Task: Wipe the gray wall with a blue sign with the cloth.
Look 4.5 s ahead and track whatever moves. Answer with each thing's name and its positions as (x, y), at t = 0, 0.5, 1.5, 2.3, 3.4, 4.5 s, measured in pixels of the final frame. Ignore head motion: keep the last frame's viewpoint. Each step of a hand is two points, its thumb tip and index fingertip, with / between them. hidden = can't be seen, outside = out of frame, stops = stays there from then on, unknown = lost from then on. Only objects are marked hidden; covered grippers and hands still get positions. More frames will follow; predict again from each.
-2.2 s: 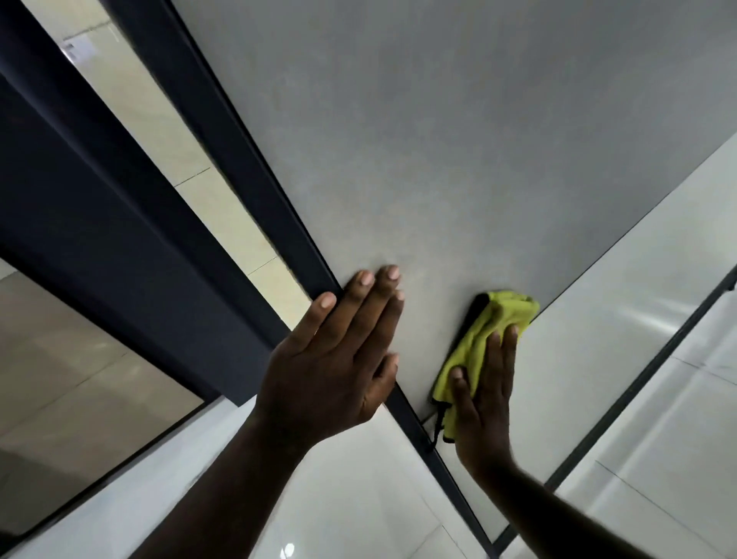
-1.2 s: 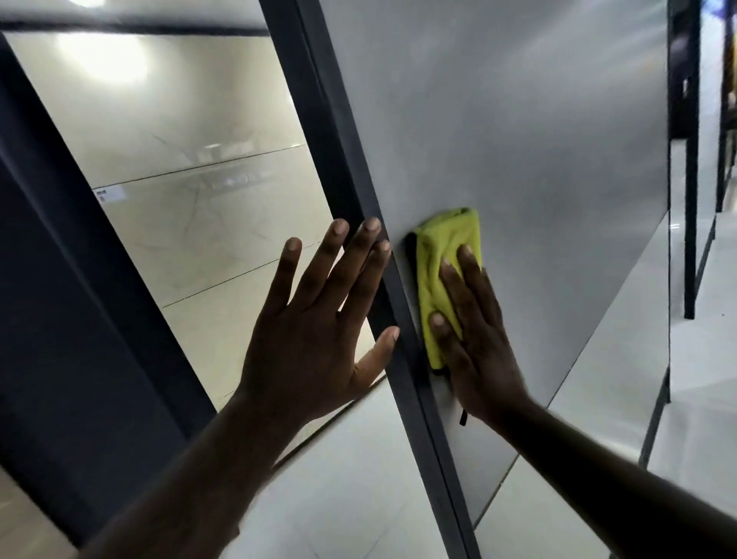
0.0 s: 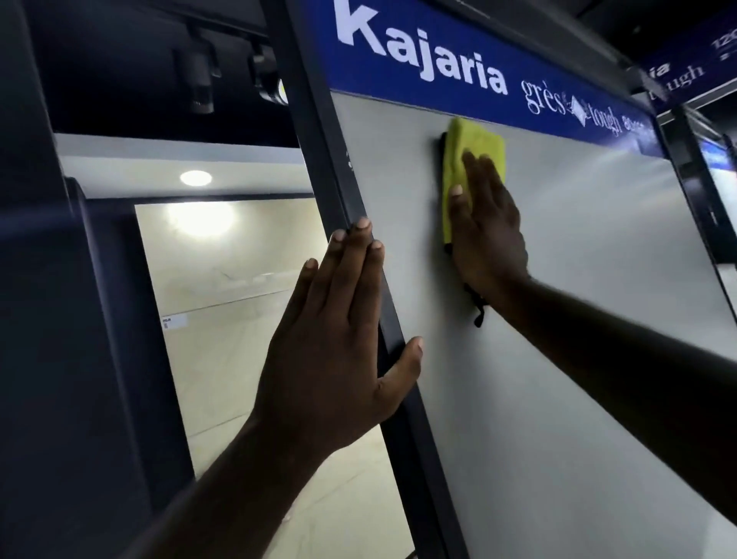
yellow-green cloth with black trim: (472, 179) (492, 244) (608, 521) (701, 557) outside outside
left hand: (409, 335)/(364, 244) (454, 327)/(409, 232) (573, 551)/(540, 450) outside/(649, 508) (734, 428)/(708, 388) outside/(730, 344)
right hand: (453, 188)/(463, 148) (505, 260)/(508, 219) outside/(590, 509) outside/(703, 522) (723, 419)/(733, 407) outside

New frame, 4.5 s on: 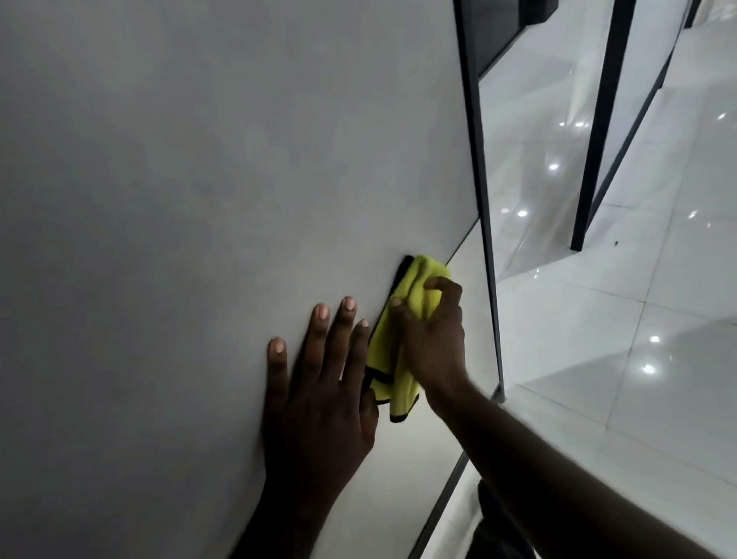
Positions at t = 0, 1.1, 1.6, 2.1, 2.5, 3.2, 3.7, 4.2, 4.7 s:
yellow-green cloth with black trim: (405, 328) (630, 151) outside outside outside outside outside outside outside
left hand: (370, 377)/(359, 309) (620, 146)/(575, 126) outside outside outside outside outside outside outside
right hand: (402, 299)/(426, 280) (618, 121)/(645, 101) outside outside outside outside outside outside outside

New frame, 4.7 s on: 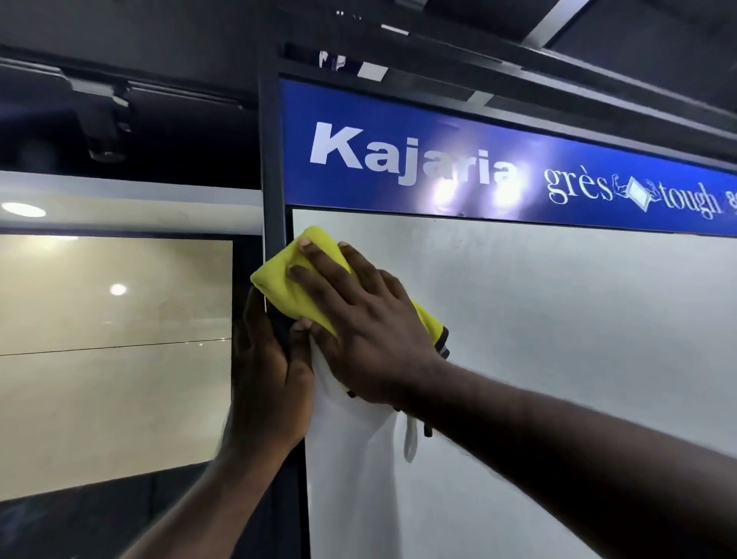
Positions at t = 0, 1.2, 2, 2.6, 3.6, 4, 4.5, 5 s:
yellow-green cloth with black trim: (336, 302) (418, 301) (575, 261) (618, 267) (678, 270) (713, 265) (724, 278) outside
left hand: (298, 319)/(258, 279) (335, 339)/(308, 276) (501, 319)/(464, 254) (532, 317)/(499, 252) (629, 316)/(595, 258) (647, 314)/(620, 262) (670, 321)/(640, 269) (715, 318)/(688, 269)
right hand: (307, 325)/(298, 265) (407, 336)/(378, 299) (547, 257)/(550, 215) (597, 267)/(595, 233) (660, 274)/(655, 246) (692, 257)/(696, 228) (705, 288)/(700, 263) outside

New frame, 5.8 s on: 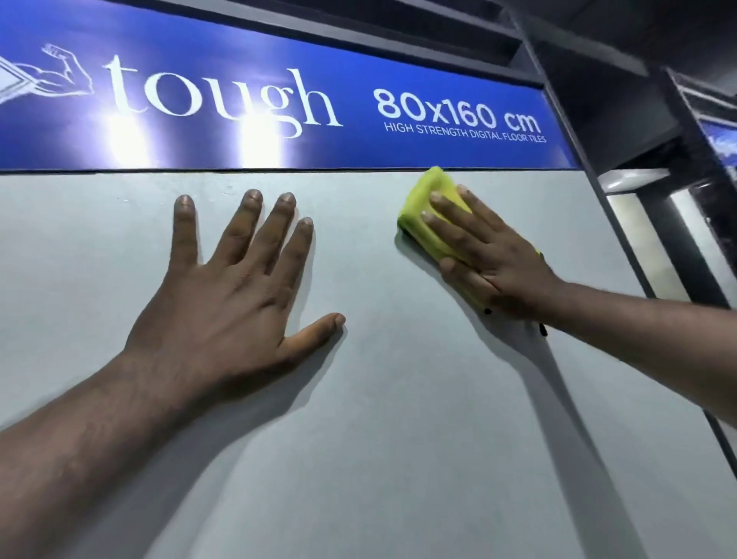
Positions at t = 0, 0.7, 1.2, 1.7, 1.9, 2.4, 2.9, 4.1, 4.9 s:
yellow-green cloth with black trim: (463, 236) (531, 218) (600, 195) (601, 240) (625, 244) (592, 260) (437, 272) outside hidden
left hand: (335, 314)/(296, 216) (449, 303)/(412, 227) (509, 287)/(483, 220) (515, 288)/(492, 225) (506, 297)/(486, 233) (443, 319)/(422, 247) (292, 374)/(271, 276) unknown
right hand: (444, 254)/(428, 211) (525, 224)/(514, 188) (584, 187)/(587, 159) (598, 237)/(590, 207) (600, 247)/(595, 216) (573, 235)/(580, 207) (419, 272)/(412, 224) outside unknown

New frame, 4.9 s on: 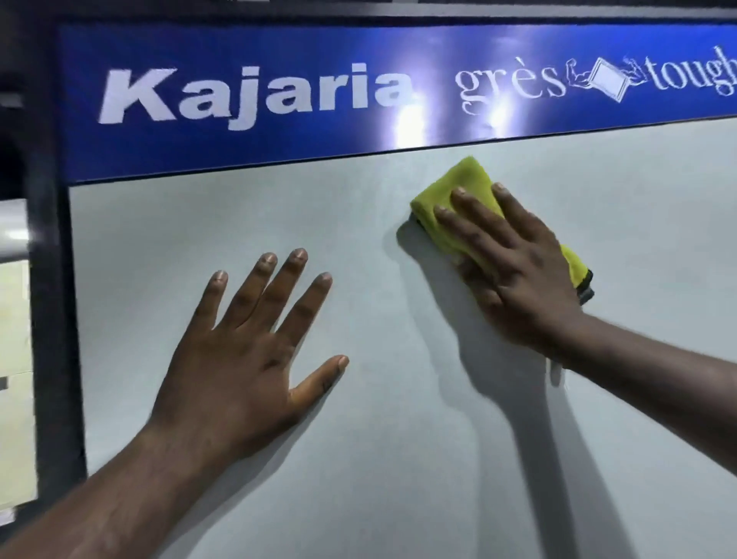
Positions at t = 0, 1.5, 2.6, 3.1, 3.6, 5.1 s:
yellow-green cloth with black trim: (493, 235) (176, 390) (528, 318) (706, 273) (735, 261) outside
left hand: (321, 360)/(304, 278) (14, 462)/outside (417, 372)/(392, 282) (558, 329)/(530, 250) (661, 292)/(632, 224) outside
right hand: (450, 267)/(427, 227) (145, 411)/(146, 340) (539, 339)/(516, 299) (671, 269)/(677, 227) outside/(733, 235) outside

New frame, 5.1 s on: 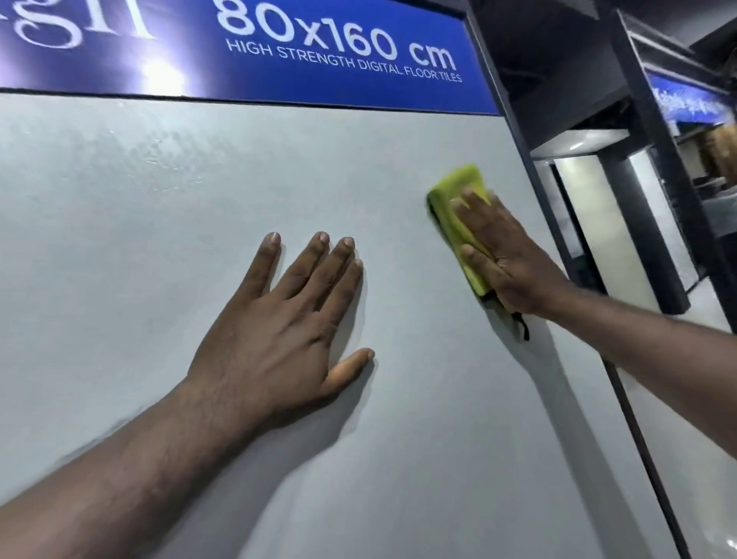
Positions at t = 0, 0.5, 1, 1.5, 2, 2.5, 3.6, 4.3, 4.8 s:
yellow-green cloth with black trim: (474, 233) (573, 279) (612, 425) (639, 545) outside outside (595, 505) (557, 447) (522, 285)
left hand: (360, 345)/(340, 257) (394, 361)/(374, 269) (495, 479)/(479, 384) (540, 538)/(522, 432) (546, 548)/(525, 444) (552, 546)/(525, 443) (533, 528)/(522, 441) (521, 514)/(503, 439) (413, 371)/(401, 306)
right hand: (464, 243)/(458, 198) (541, 268)/(553, 236) (594, 411)/(611, 381) (633, 524)/(656, 494) outside/(647, 537) outside/(641, 534) (586, 511)/(603, 476) (551, 449)/(555, 401) (505, 298)/(512, 254)

